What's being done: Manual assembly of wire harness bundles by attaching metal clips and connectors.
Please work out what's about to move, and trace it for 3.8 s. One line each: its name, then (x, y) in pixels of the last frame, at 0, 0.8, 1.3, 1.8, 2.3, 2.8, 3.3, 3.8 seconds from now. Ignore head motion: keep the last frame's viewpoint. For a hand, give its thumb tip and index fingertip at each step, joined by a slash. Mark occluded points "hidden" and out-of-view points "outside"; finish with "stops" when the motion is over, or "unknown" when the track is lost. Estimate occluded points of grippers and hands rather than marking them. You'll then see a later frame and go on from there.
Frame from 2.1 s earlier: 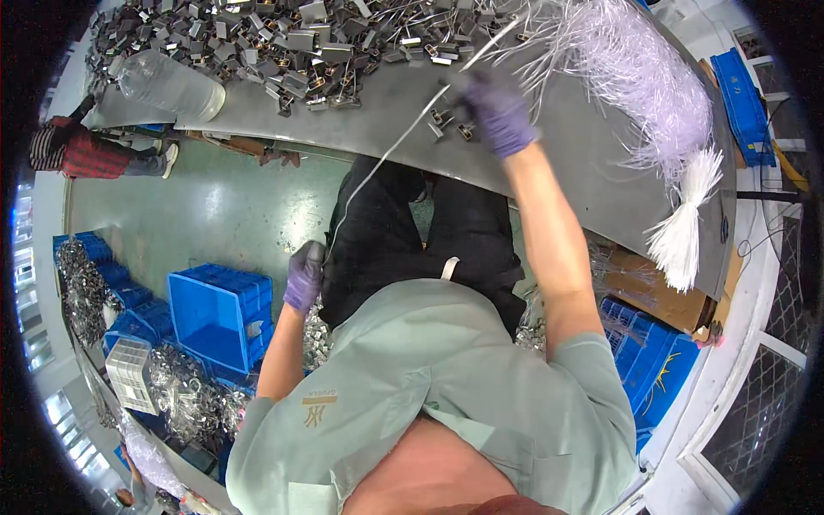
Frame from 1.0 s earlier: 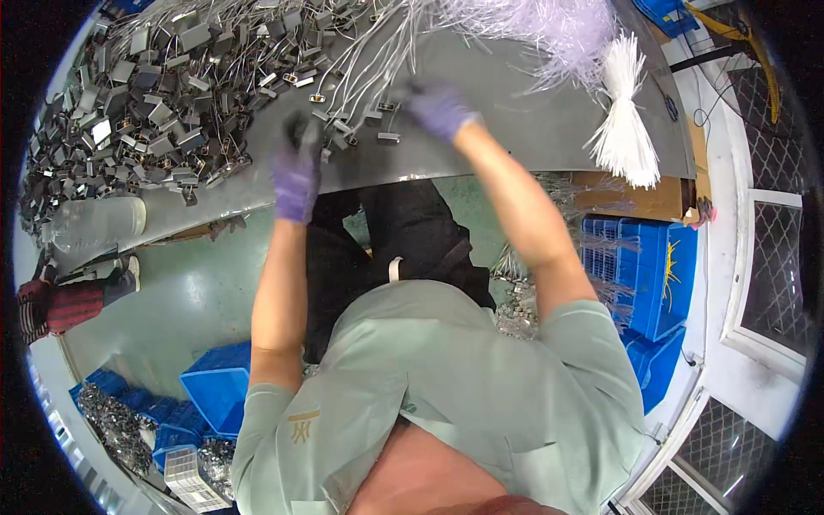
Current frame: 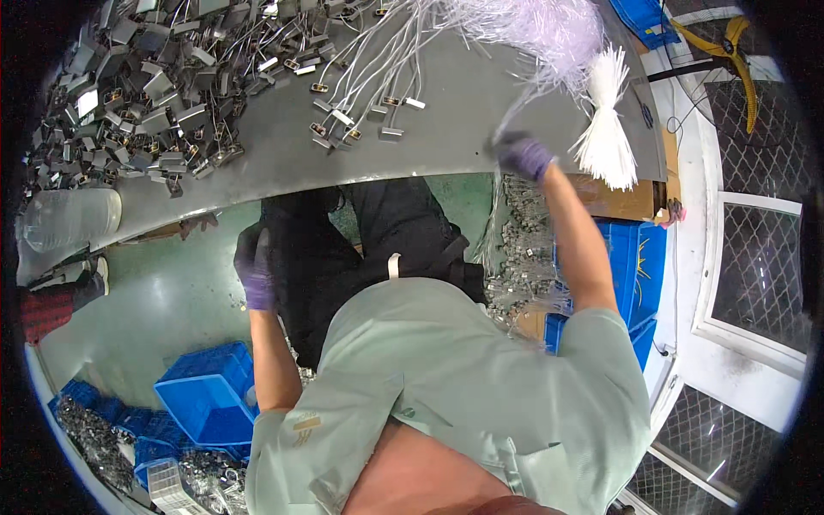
white wire with metal clip: hidden hidden hidden hidden (249, 93) (265, 110) (266, 114) (245, 86)
small bunch of clear sleeves: (518, 106) (403, 66) (474, 58) (466, 51) (368, 32) (338, 47) (322, 76) (358, 5)
left hand: (265, 232)/(265, 224) (356, 137)/(350, 133) (269, 93)/(266, 86) (279, 101)/(267, 90) (261, 115)/(246, 113) (283, 140)/(275, 135) (280, 128)/(273, 126) (243, 137)/(237, 115)
right hand: (494, 161)/(493, 154) (414, 127)/(414, 113) (458, 103)/(462, 99) (436, 84)/(438, 77) (325, 76)/(324, 79) (289, 111)/(292, 107) (282, 153)/(283, 147) (302, 53)/(299, 50)

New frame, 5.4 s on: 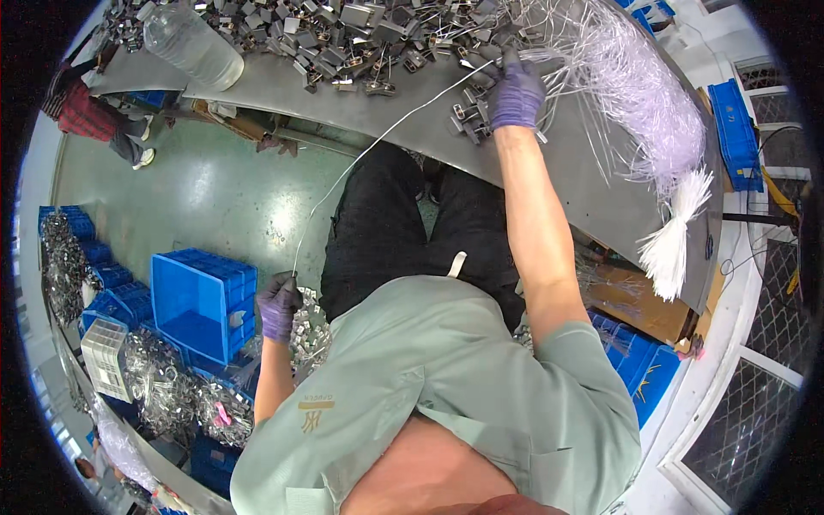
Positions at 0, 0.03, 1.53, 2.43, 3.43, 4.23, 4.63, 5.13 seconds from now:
white wire with metal clip: (371, 145) (371, 145) (524, 161) (510, 165) (491, 99) hidden hidden hidden
white wire with metal clip: hidden hidden hidden hidden hidden (425, 35) (399, 111) (375, 126)
small bunch of clear sleeves: (547, 54) (548, 54) (641, 120) (573, 129) (533, 84) (582, 108) (483, 71) (537, 47)
left hand: (292, 280)/(295, 278) (291, 279)/(294, 277) (449, 209)/(454, 205) (449, 203)/(454, 195) (457, 128)/(454, 127) (436, 59)/(425, 42) (360, 198)/(367, 189) (294, 251)/(284, 233)
right hand: (506, 47)/(500, 47) (507, 47)/(500, 48) (617, 117)/(613, 120) (513, 155)/(505, 161) (465, 128)/(464, 139) (547, 129)/(538, 127) (420, 95)/(411, 95) (491, 45)/(485, 44)

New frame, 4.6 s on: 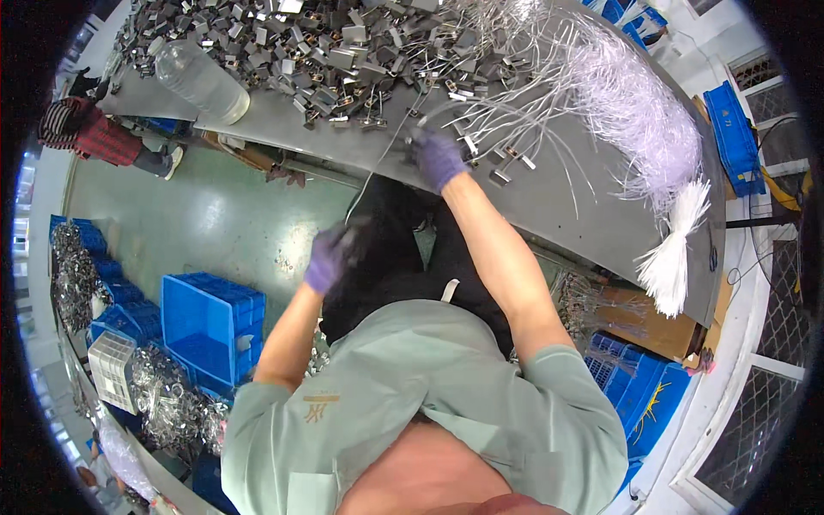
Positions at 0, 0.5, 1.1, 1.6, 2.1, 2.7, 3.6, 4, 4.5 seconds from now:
white wire with metal clip: (390, 145) (368, 160) (363, 167) (375, 164) (409, 155) (421, 140) hidden hidden hidden
white wire with metal clip: hidden hidden hidden hidden hidden hidden (419, 72) (410, 109) (373, 170)
small bunch of clear sleeves: (470, 102) (518, 74) (528, 84) (522, 85) (506, 81) (460, 116) (547, 108) (476, 106) (509, 78)
left hand: (355, 228)/(363, 220) (296, 277)/(288, 260) (293, 274)/(282, 257) (306, 274)/(298, 255) (356, 244)/(360, 227) (392, 176)/(397, 165) (417, 110)/(415, 99) (377, 175)/(381, 160) (302, 296)/(296, 275)
right hand: (412, 129)/(404, 129) (473, 77)/(469, 76) (494, 78)/(487, 79) (473, 89)/(470, 88) (441, 117)/(439, 120) (405, 166)/(409, 169) (511, 138)/(507, 144) (424, 126)/(418, 125) (467, 83)/(464, 82)

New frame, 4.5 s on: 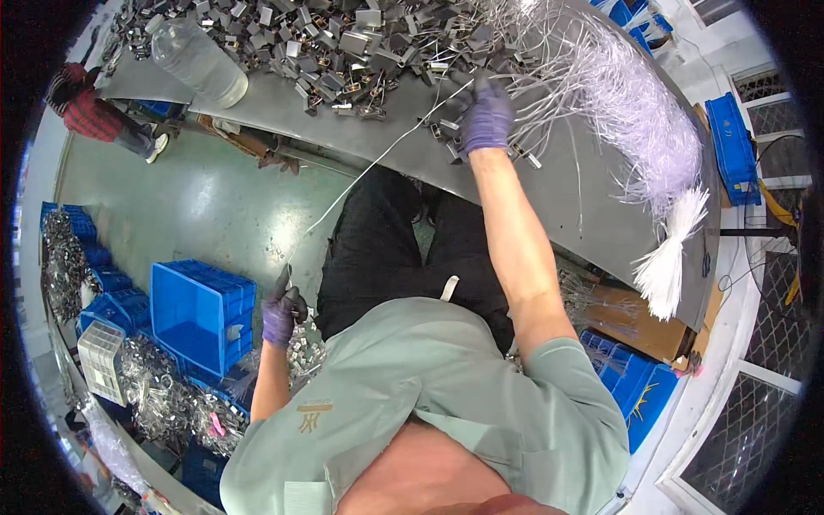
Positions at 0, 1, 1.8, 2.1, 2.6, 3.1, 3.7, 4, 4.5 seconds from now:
white wire with metal clip: (376, 161) (424, 144) (470, 128) hidden hidden hidden hidden hidden hidden
small bunch of clear sleeves: hidden hidden hidden hidden hidden (640, 191) (616, 222) (591, 211) (599, 174)
left hand: (297, 289)/(291, 267) (362, 246)/(359, 212) (446, 153)/(440, 126) (410, 155)/(404, 133) (313, 206)/(312, 196) (319, 210)/(319, 201) (336, 200)/(335, 188) (372, 187)/(372, 174) (433, 105)/(420, 90)
right hand: (478, 77)/(474, 75) (446, 122)/(441, 126) (443, 148)/(450, 150) (591, 167)/(587, 175) (626, 184)/(623, 192) (629, 201)/(629, 204) (591, 248)/(586, 248) (554, 256)/(549, 252) (564, 202)/(567, 195)

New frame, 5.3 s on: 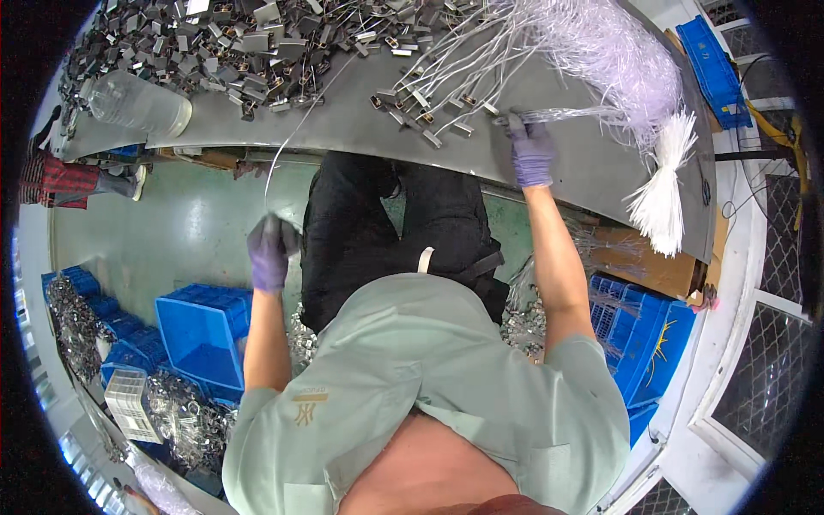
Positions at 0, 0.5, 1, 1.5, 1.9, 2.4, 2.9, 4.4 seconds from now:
white wire with metal clip: (303, 121) (370, 155) (349, 139) (348, 141) (359, 136) (369, 116) (372, 115) hidden
small bunch of clear sleeves: (566, 113) (526, 56) (545, 35) (544, 37) (522, 24) (469, 26) (439, 45) (467, 61)
left hand: (272, 214)/(286, 234) (293, 272)/(303, 267) (286, 265)/(273, 244) (282, 270)/(272, 248) (294, 263)/(284, 239) (330, 213)/(329, 185) (305, 156)/(327, 154) (354, 71)/(347, 67)
right hand: (511, 115)/(515, 110) (467, 62)/(465, 60) (506, 32)/(500, 34) (504, 32)/(495, 34) (474, 35)/(470, 37) (403, 69)/(405, 84) (378, 96)/(387, 107) (419, 107)/(415, 115)

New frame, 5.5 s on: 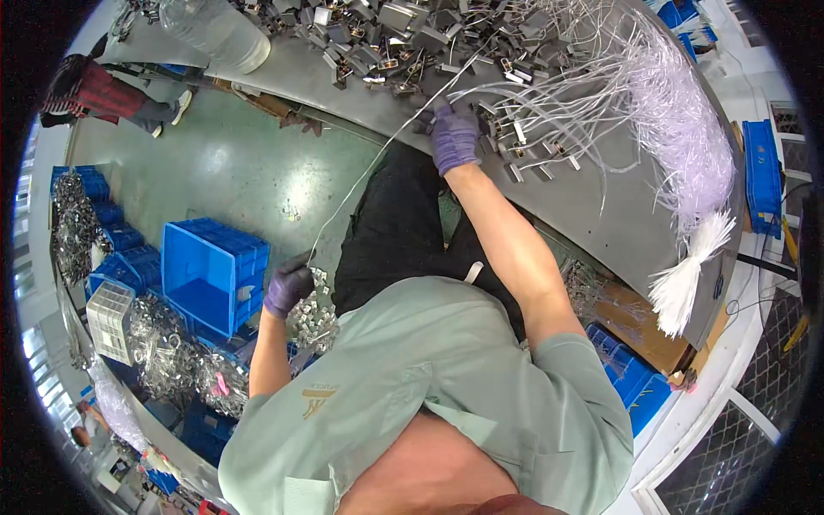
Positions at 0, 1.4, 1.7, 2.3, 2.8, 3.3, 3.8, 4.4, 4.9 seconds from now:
white wire with metal clip: (384, 147) (433, 147) (444, 143) (487, 120) (527, 93) hidden hidden hidden hidden
white wire with metal clip: hidden (460, 72) (460, 72) (460, 72) (466, 66) (445, 92) (393, 157) (410, 145) (459, 130)
small bunch of clear sleeves: (509, 88) (583, 80) (524, 104) (568, 96) (610, 84) (532, 87) (550, 71) (550, 77) (541, 90)
left hand: (310, 272)/(313, 250) (333, 249)/(348, 229) (373, 204)/(393, 191) (419, 130)/(429, 123) (466, 94)/(457, 74) (402, 158)/(401, 153) (306, 267)/(311, 278) (325, 246)/(332, 261) (393, 180)/(390, 195)
right hand: (435, 98)/(432, 101) (518, 91)/(511, 100) (446, 147)/(455, 132) (491, 136)/(497, 124) (552, 104)/(565, 99) (464, 123)/(450, 130) (491, 73)/(490, 70) (467, 91)/(466, 93) (452, 129)/(453, 137)

